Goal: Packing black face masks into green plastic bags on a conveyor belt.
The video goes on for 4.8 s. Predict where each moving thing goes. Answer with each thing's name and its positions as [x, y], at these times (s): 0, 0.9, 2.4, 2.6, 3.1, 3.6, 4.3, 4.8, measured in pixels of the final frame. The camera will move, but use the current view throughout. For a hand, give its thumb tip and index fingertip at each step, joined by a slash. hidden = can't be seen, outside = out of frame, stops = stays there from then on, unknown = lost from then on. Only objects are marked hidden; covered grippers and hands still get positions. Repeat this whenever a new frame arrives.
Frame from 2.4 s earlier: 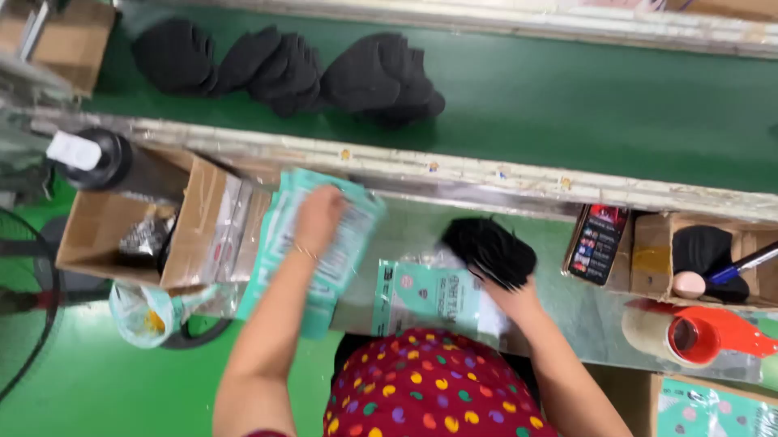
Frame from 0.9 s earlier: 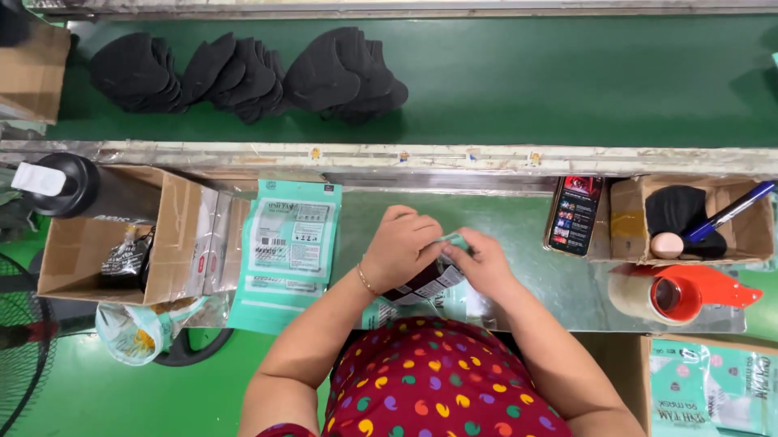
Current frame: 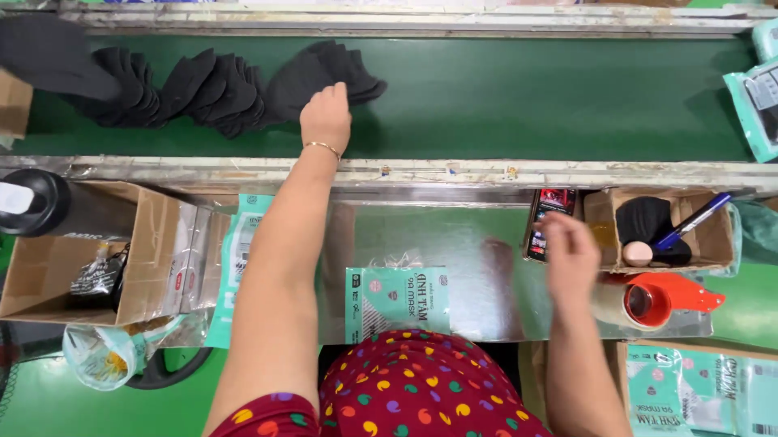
stack of black face masks: [322, 80] [426, 254] [421, 269] [413, 250] [389, 283] [396, 288] hidden hidden
stack of black face masks: [215, 91] [215, 91] [215, 91] [215, 91] [215, 91] [215, 91] [330, 87] [416, 243]
green plastic mask bag: [247, 257] [247, 257] [372, 288] [388, 279] [395, 282] [404, 286] hidden hidden
left hand: [341, 108]/[338, 84] [394, 252]/[404, 232] [388, 247]/[386, 247] [380, 236]/[378, 237] [410, 250]/[398, 246] [408, 252]/[403, 251] [337, 118]/[339, 99] [407, 284]/[392, 210]
right hand: [551, 225]/[549, 214] [428, 265]/[427, 231] [411, 295]/[406, 277] [423, 277]/[419, 270] [423, 269]/[431, 257] [423, 266]/[428, 261] [533, 226]/[540, 211] [415, 275]/[451, 214]

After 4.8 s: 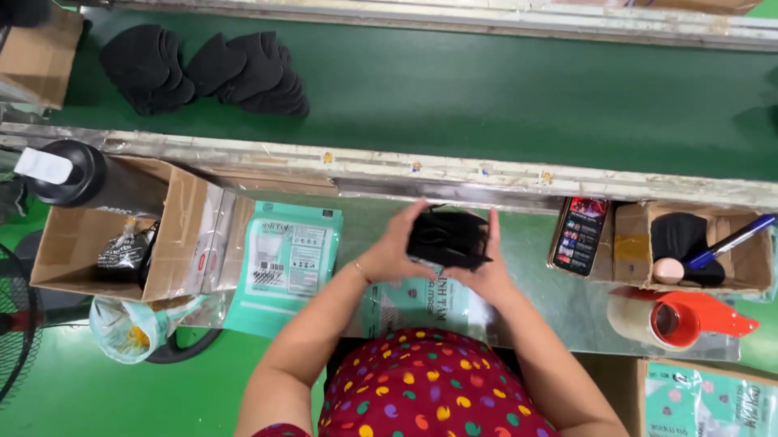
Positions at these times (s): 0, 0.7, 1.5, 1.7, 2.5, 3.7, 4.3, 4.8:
stack of black face masks: [447, 238] [456, 247] [473, 225] [464, 239] [423, 265] [433, 281] hidden hidden
stack of black face masks: [249, 70] [249, 70] [249, 70] [249, 70] [249, 70] [249, 70] [359, 78] [450, 233]
green plastic mask bag: [287, 265] [271, 267] [376, 228] [387, 232] [411, 279] [459, 281] hidden hidden
left hand: [434, 279]/[426, 202] [320, 226]/[322, 217] [394, 260]/[402, 258] [414, 263]/[427, 257] [435, 232]/[431, 231] [440, 254]/[443, 252] [380, 117]/[374, 75] [435, 256]/[426, 190]
right hand: [442, 269]/[486, 212] [447, 254]/[441, 242] [450, 246]/[453, 229] [434, 263]/[433, 247] [438, 283]/[436, 276] [456, 272]/[465, 267] [608, 221]/[606, 211] [450, 264]/[473, 208]

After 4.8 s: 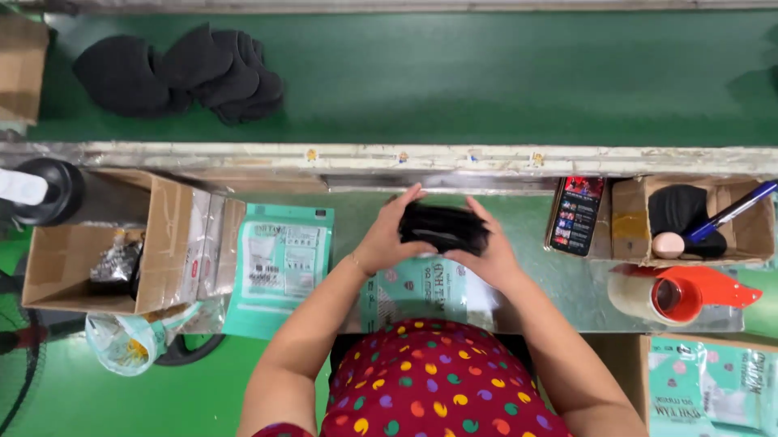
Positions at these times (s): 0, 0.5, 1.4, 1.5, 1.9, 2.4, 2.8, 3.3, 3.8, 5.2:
stack of black face masks: [444, 228] [429, 265] [485, 221] [476, 236] [463, 250] [426, 250] [419, 276] [429, 252] hidden hidden
stack of black face masks: [225, 73] [225, 73] [225, 73] [225, 73] [225, 73] [225, 73] [225, 73] [225, 73] [334, 66] [442, 246]
green plastic mask bag: [282, 267] [282, 267] [395, 214] [395, 231] [428, 260] [429, 251] [425, 274] [439, 256] hidden hidden
left hand: [431, 251]/[418, 185] [393, 257]/[406, 230] [406, 257]/[416, 249] [416, 262]/[428, 257] [417, 226]/[414, 227] [424, 213]/[423, 212] [437, 247]/[434, 243] [416, 217]/[409, 206] [345, 95]/[347, 62] [337, 210]/[329, 208]
right hand: [448, 258]/[467, 199] [440, 262]/[437, 229] [461, 243]/[460, 238] [451, 241]/[455, 225] [436, 272]/[432, 249] [439, 269]/[435, 258] [441, 250]/[441, 245] [489, 248]/[497, 245] [527, 219]/[527, 207] [452, 260]/[447, 248]

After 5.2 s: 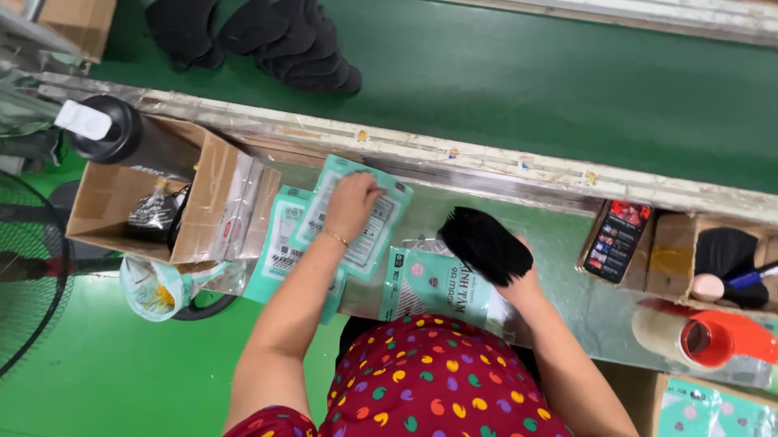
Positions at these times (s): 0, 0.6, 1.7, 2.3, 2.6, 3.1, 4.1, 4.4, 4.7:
stack of black face masks: [486, 245] [495, 254] [459, 263] [512, 295] [529, 305] [531, 329] [577, 302] [556, 296] [555, 303]
green plastic mask bag: [356, 218] [415, 199] [444, 260] [473, 284] [478, 285] [476, 293] [506, 269] [496, 273] [495, 277]
left hand: [377, 192]/[371, 189] [434, 226]/[446, 217] [475, 232]/[473, 226] [493, 252]/[486, 250] [486, 252]/[487, 246] [485, 252]/[478, 245] [490, 238]/[491, 229] [483, 235]/[482, 229] [487, 238]/[490, 229]
right hand: [486, 262]/[483, 249] [468, 271]/[480, 222] [461, 271]/[457, 266] [484, 258]/[486, 247] [485, 254]/[486, 249] [483, 264]/[492, 246] [519, 252]/[526, 236] [505, 252]/[512, 244] [502, 250]/[506, 244]

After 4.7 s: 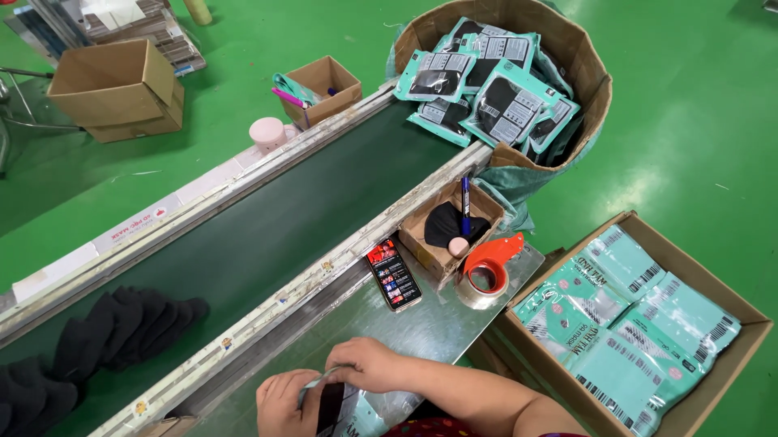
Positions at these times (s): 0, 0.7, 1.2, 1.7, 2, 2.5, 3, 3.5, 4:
stack of black face masks: [329, 407] [330, 390] hidden hidden hidden hidden hidden hidden hidden
stack of black face masks: [128, 330] [128, 330] [128, 330] [128, 330] [128, 330] [128, 330] [128, 330] [130, 348] [292, 425]
green plastic mask bag: [342, 407] [345, 397] [534, 87] [592, 89] hidden hidden hidden hidden hidden
green bag of black masks: [509, 107] [509, 107] [509, 107] [558, 96] [552, 93] hidden hidden hidden hidden
green bag of black masks: [436, 76] [436, 76] [436, 76] [493, 45] hidden hidden hidden hidden hidden
left hand: [320, 381]/[315, 375] [320, 372]/[314, 370] [361, 376]/[342, 354] [364, 384]/[358, 365] [373, 388]/[365, 366] [375, 345]/[359, 325] [166, 379]/[122, 366] [159, 356]/[151, 329] outside/[235, 425]
right hand: [332, 381]/[331, 373] [356, 367]/[366, 353] [469, 149]/[500, 102] [509, 74]/[496, 57] [555, 143]/[544, 110] [529, 154]/[530, 152] [321, 430]/[300, 402] [301, 427]/[286, 376] [308, 433]/[270, 414]

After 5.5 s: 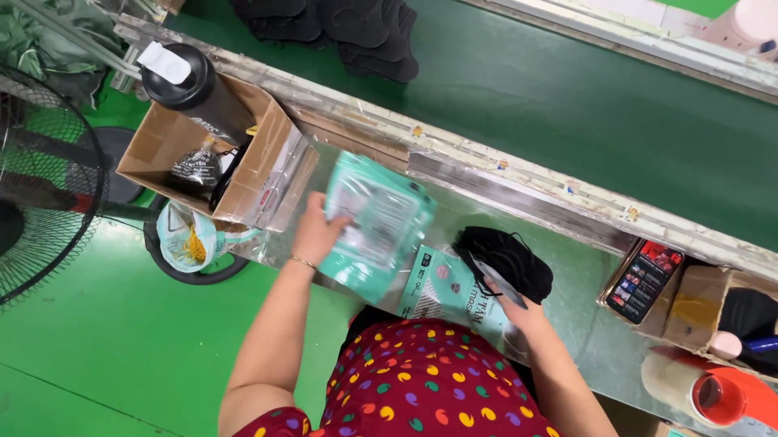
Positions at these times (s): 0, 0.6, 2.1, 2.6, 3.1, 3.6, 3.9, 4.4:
stack of black face masks: [504, 263] [497, 262] [481, 270] [478, 298] [472, 281] [475, 280] outside hidden
stack of black face masks: [371, 34] [371, 34] [371, 34] [371, 34] [371, 34] [371, 34] [371, 34] [521, 149]
green plastic mask bag: [374, 225] [353, 215] [451, 282] [466, 295] [472, 277] [476, 279] outside hidden
stack of green plastic bags: [371, 229] [350, 220] [383, 216] stops
left hand: [350, 219]/[330, 203] [374, 175]/[369, 165] [485, 243]/[477, 243] [507, 260]/[507, 264] [502, 260]/[494, 249] [493, 249]/[492, 246] [488, 148]/[489, 115] [513, 179]/[531, 169]
right hand: [490, 277]/[490, 265] [500, 283]/[498, 260] [484, 294]/[491, 281] [489, 293]/[487, 289] [506, 277]/[524, 241] [508, 272]/[522, 268] [767, 308]/[769, 299] [560, 268]/[611, 251]

